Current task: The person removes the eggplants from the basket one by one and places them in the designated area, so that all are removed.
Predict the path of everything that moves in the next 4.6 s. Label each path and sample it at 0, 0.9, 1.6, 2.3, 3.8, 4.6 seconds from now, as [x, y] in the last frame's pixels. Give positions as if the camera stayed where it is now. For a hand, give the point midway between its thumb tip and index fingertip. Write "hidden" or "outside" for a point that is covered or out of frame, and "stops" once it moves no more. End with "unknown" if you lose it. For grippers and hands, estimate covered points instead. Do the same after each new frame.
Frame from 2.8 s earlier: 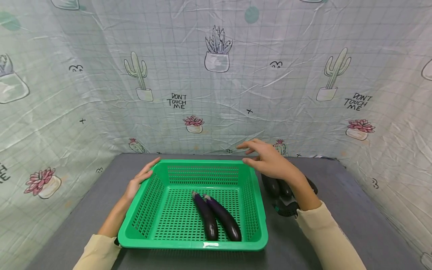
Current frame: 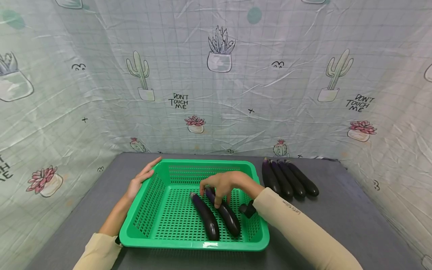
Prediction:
dark purple eggplant: [225, 213] [222, 195] [229, 179] [258, 166] [304, 156] [320, 160]
right hand: [207, 203] [206, 181] [219, 164] [256, 154] [301, 148] [316, 151]

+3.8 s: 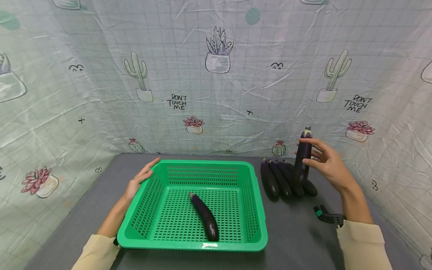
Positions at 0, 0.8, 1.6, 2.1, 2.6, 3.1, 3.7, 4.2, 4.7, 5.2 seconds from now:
dark purple eggplant: [303, 157] [319, 161] [324, 170] [320, 173] [318, 175] [317, 176] [312, 177] [311, 178] stops
right hand: [301, 149] [315, 153] [320, 164] [316, 166] [314, 169] [313, 171] [310, 173] stops

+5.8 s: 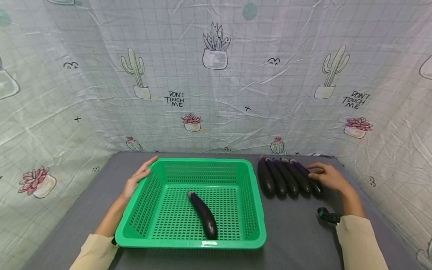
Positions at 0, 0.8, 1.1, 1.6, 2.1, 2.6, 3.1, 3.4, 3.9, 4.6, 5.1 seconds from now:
dark purple eggplant: [205, 214] [205, 214] [205, 214] [205, 214] [205, 214] [205, 214] [205, 214] [205, 214] [205, 215] [204, 210] [202, 199]
right hand: [308, 172] [308, 171] [310, 164] [307, 150] [277, 146] [210, 165] [187, 194] [188, 201] [189, 213] [189, 206] [188, 194]

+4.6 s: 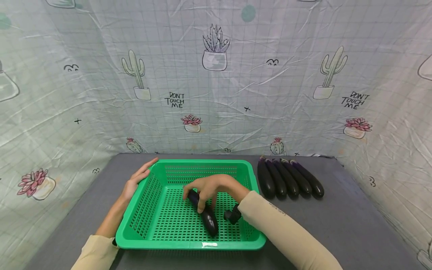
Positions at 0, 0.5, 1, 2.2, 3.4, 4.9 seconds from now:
dark purple eggplant: [205, 211] [202, 200] [208, 194] [256, 167] [305, 162] [331, 165]
right hand: [190, 207] [188, 195] [195, 185] [252, 157] [302, 151] [324, 156]

